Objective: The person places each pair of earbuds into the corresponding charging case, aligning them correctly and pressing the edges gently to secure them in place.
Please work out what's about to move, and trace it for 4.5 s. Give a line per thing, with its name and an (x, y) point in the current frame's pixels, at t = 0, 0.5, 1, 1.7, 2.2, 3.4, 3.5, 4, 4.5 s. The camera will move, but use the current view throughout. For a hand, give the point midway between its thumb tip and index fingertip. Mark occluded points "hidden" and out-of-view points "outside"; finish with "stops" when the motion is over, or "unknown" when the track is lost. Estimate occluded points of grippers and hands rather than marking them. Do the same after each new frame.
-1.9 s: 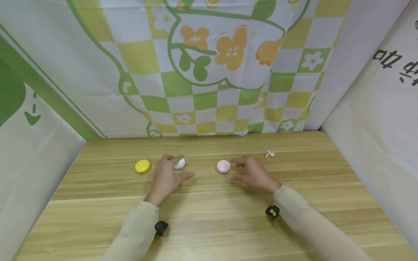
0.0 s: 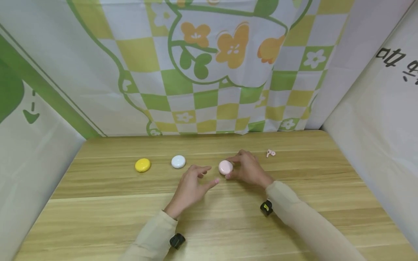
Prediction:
left hand: (209, 172) (211, 171) (213, 173) stops
right hand: (219, 168) (218, 172) (217, 173) (221, 173) (223, 174) (224, 175) (224, 175) (225, 173) (229, 170)

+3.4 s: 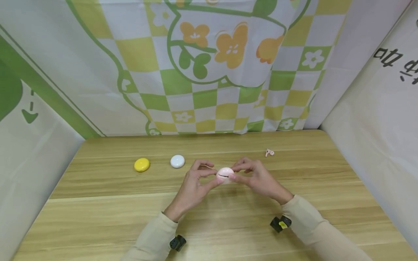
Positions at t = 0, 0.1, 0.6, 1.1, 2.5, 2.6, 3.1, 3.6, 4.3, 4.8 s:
small pink earbud: (272, 152) (272, 152) (272, 152) (272, 152) (272, 152) (272, 152) (271, 152) (271, 152) (271, 150) (265, 148)
right hand: (223, 175) (223, 174) (224, 172) (228, 169) (264, 153) (264, 153) (265, 152) (263, 151) (264, 150) (260, 150)

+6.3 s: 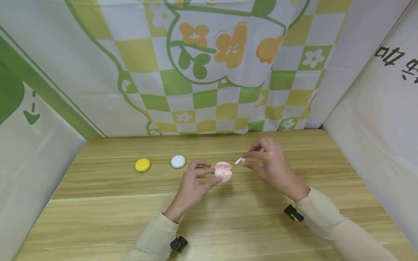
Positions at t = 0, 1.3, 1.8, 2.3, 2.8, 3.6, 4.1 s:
small pink earbud: (240, 160) (230, 168) (228, 169) (227, 169) (226, 171) stops
right hand: (236, 161) (228, 168) (225, 170) (224, 170) (223, 171) stops

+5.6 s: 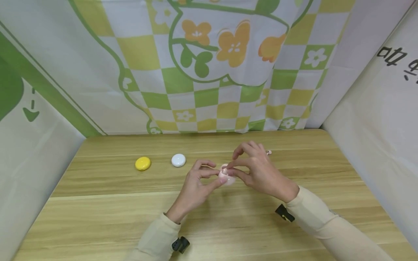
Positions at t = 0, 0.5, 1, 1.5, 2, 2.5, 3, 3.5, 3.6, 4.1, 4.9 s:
round pink charging case: (227, 175) (226, 173) (224, 170) (221, 168) stops
small pink earbud: (225, 171) (222, 171) (220, 168) (217, 165) stops
small pink earbud: (269, 152) (269, 152) (269, 152) (269, 152) (269, 152) (269, 152) (269, 152) (266, 151) (263, 151) (247, 152) (230, 158)
left hand: (219, 175) (217, 175) (214, 172) (211, 169) stops
right hand: (221, 171) (228, 166) (245, 154) (258, 150) (261, 153) (260, 152) (259, 153) (258, 152) (256, 151) (244, 150) (228, 156)

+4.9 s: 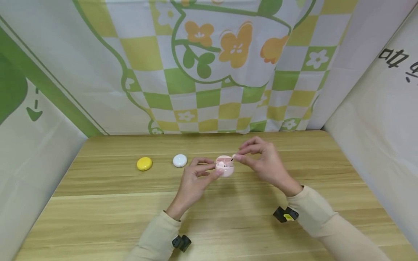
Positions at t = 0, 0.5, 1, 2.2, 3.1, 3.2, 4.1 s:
small pink earbud: (233, 158) (231, 160) (229, 164) (230, 168) hidden hidden hidden
left hand: (214, 168) (215, 168) (215, 168) (217, 170) (215, 168) (215, 168) (202, 164)
right hand: (230, 157) (228, 159) (227, 161) (224, 163) (222, 168) (221, 168) (220, 163)

